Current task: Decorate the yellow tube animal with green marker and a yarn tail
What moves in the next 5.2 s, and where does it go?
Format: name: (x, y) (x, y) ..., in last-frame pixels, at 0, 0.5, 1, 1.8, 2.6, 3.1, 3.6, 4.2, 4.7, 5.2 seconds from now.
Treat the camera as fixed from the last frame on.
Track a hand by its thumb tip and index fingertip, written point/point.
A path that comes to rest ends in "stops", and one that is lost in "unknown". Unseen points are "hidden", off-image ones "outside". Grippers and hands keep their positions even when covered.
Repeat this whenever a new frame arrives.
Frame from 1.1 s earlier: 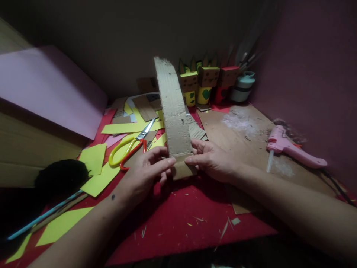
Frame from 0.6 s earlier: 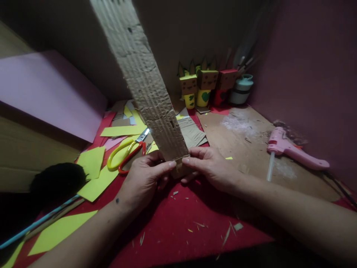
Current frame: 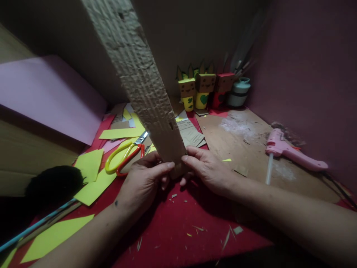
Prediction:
long brown cardboard strip: (146, 93) (153, 99) (153, 97) (161, 97) (182, 86) (280, 104) (206, 214) (200, 226) (288, 149) (164, 89)
left hand: (176, 163)/(174, 162) (176, 166)/(172, 163) (176, 167)/(178, 159) (182, 166)/(182, 159) (179, 161)/(176, 159) (178, 156)/(183, 160) (174, 150)/(173, 155) (179, 156)/(174, 161) (184, 165)/(192, 160) (175, 155)/(179, 156)
right hand: (179, 159)/(170, 159) (179, 165)/(169, 158) (180, 168)/(168, 155) (174, 162)/(172, 157) (181, 159)/(173, 154) (183, 153)/(186, 154) (183, 159)/(184, 159) (179, 160)/(178, 151) unknown

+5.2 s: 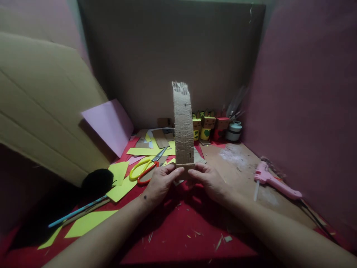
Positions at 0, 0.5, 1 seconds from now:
long brown cardboard strip: (184, 128) (174, 133) (173, 137)
left hand: (186, 169)/(187, 171) (187, 169)/(190, 169) (190, 175)/(191, 174)
right hand: (188, 172)/(183, 169) (187, 174)/(186, 174) (187, 174)/(189, 178)

